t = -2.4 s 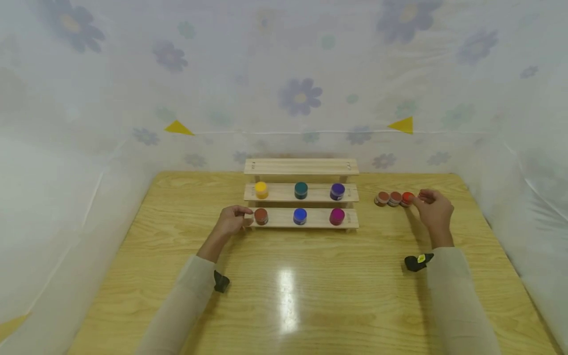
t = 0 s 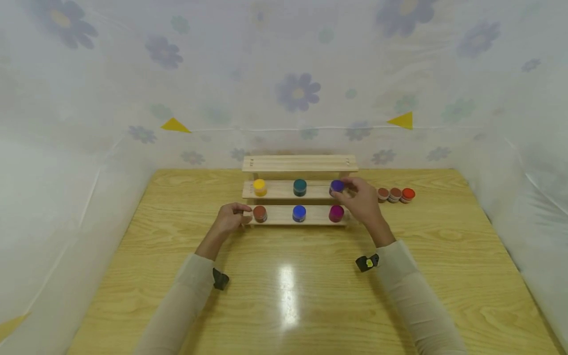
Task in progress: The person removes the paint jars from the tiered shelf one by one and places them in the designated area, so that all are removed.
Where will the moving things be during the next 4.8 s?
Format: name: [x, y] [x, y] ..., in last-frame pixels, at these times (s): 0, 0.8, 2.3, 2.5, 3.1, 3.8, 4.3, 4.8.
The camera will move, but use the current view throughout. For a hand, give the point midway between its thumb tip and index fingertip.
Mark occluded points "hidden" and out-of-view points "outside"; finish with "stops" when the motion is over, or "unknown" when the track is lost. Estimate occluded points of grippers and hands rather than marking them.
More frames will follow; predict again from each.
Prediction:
dark purple paint jar: [336, 187] [336, 185] [368, 175] [374, 177] [380, 188] [383, 197] [386, 203] [385, 205]
right hand: [339, 187] [339, 185] [372, 174] [377, 176] [384, 187] [387, 196] [389, 201] [389, 205]

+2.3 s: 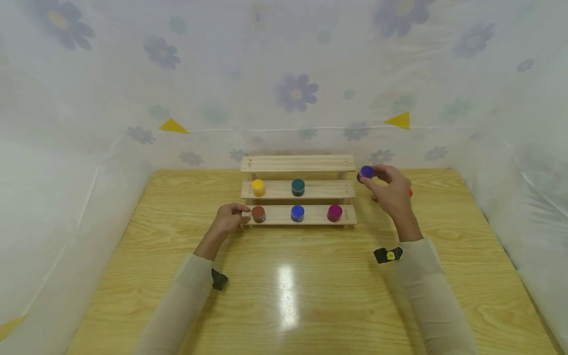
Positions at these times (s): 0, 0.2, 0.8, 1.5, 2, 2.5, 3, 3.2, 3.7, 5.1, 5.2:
dark purple paint jar: [366, 175] [372, 176] [378, 187] [381, 197] [384, 202] [383, 205] [384, 205] [383, 205] [384, 204] hidden hidden
right hand: [370, 174] [375, 176] [382, 187] [385, 196] [387, 201] [387, 205] [387, 205] [388, 204] [389, 204] [359, 182] [353, 181]

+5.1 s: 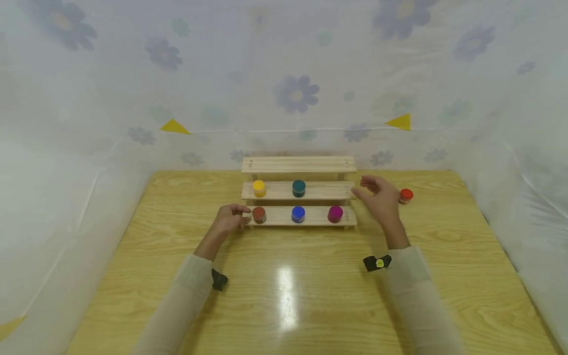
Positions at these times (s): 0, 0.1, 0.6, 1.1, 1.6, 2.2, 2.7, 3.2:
right hand: [360, 183] [354, 182] [337, 178] [314, 182] [303, 184] stops

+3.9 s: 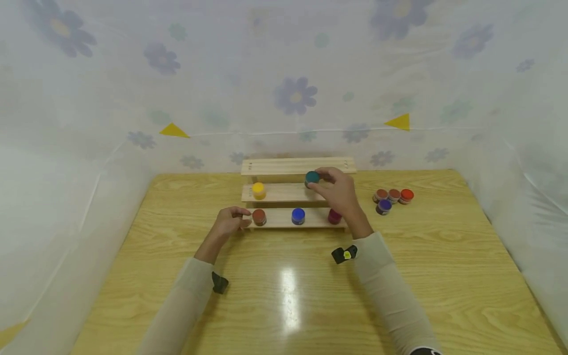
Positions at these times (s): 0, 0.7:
teal paint jar: [311, 179] [330, 177]
right hand: [314, 179] [333, 176]

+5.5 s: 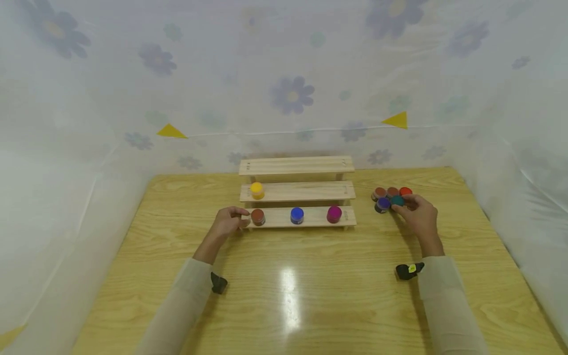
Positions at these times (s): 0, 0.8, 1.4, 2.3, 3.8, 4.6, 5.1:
right hand: [401, 200] [401, 202] [408, 194] [385, 186] [317, 184] [278, 185] [263, 188]

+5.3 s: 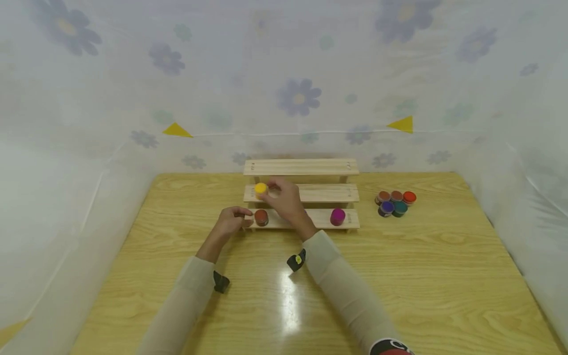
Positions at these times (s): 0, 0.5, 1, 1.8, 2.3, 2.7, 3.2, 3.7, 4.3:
yellow paint jar: [261, 189] [261, 189] [261, 189] [272, 190] [283, 189] [288, 190] [303, 189] [325, 190] [339, 187]
right hand: [263, 190] [263, 190] [264, 190] [274, 191] [285, 190] [291, 191] [306, 190] [327, 191] [343, 188]

